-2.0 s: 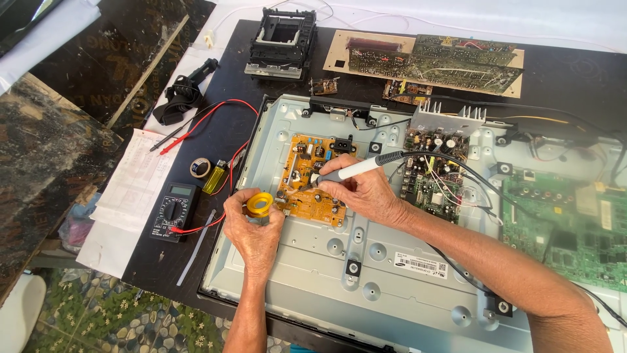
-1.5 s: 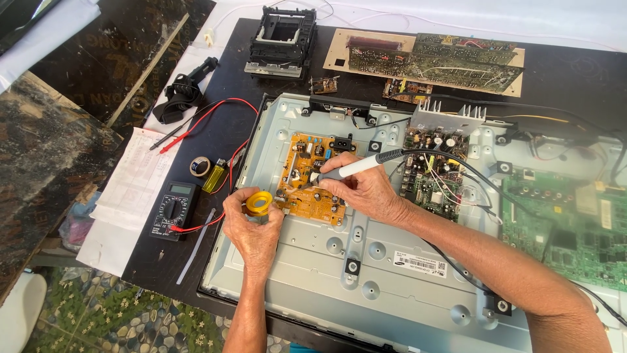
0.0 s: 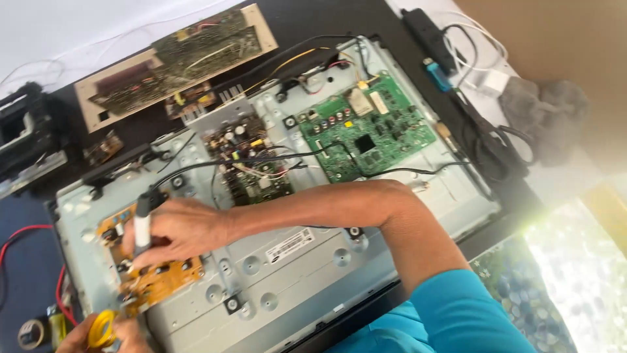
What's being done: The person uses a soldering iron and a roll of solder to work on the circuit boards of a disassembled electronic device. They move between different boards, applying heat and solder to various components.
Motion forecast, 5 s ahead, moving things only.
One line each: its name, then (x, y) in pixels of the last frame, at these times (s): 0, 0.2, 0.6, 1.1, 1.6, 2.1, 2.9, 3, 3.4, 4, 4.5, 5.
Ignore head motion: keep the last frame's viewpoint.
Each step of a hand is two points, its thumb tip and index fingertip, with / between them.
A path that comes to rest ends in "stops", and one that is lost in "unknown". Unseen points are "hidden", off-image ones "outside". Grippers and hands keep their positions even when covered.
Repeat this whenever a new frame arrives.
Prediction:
white soldering iron: (142, 235) (149, 210) (144, 214) (140, 217) (158, 216) (160, 215) (165, 212) (164, 210) (163, 213) stops
yellow solder spool: (102, 330) (99, 328) (90, 322) (79, 315) (95, 309) (96, 310) (96, 308) (96, 309) (96, 316) (95, 323) stops
right hand: (135, 264)/(128, 252) (144, 242)/(137, 229) (142, 244)/(134, 232) (122, 253)/(115, 237) (135, 252)/(123, 242) (135, 249)/(126, 237) (136, 244)/(131, 233) (136, 243)/(129, 231) (136, 250)/(129, 239) (138, 248)/(132, 237) (136, 253)/(129, 242) (143, 253)/(134, 242)

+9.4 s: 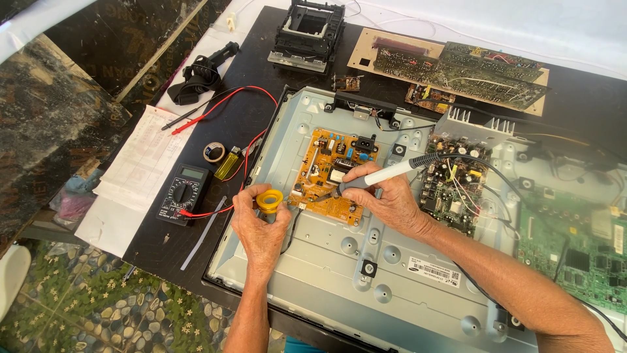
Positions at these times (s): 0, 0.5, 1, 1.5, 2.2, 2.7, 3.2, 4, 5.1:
white soldering iron: (381, 175) (380, 177) (379, 178) (379, 180) (379, 181) (376, 178) (373, 173) (371, 171) outside
yellow solder spool: (269, 201) (267, 200) (267, 201) (268, 200) (267, 201) (269, 198) (271, 201) (241, 203) (270, 202)
left hand: (283, 206)/(265, 186) (281, 205)/(263, 187) (280, 205)/(262, 186) (281, 205)/(262, 187) (281, 207)/(262, 188) (278, 204)/(265, 184) (279, 206)/(265, 188) (245, 204)/(243, 192) (276, 207)/(264, 192)
right hand: (343, 188)/(344, 174) (340, 190)/(342, 175) (340, 192)/(341, 175) (341, 193)/(342, 177) (340, 194)/(341, 178) (345, 196)/(344, 178) (345, 194)/(345, 178) (348, 194)/(346, 178) outside

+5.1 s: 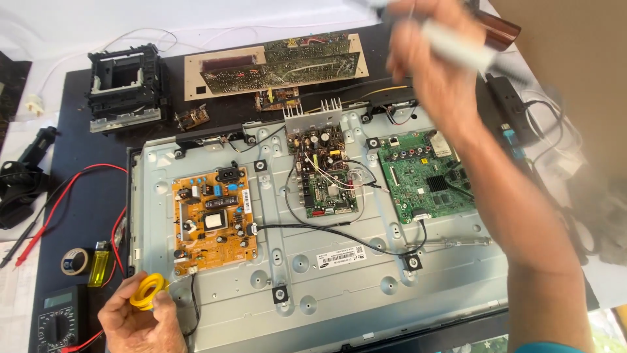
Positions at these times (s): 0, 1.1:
white soldering iron: (446, 41) (304, 190)
yellow solder spool: (149, 292) (189, 207)
left hand: (159, 293)/(136, 286) (200, 214)/(181, 191)
right hand: (409, 24)/(395, 40) (272, 205)/(263, 191)

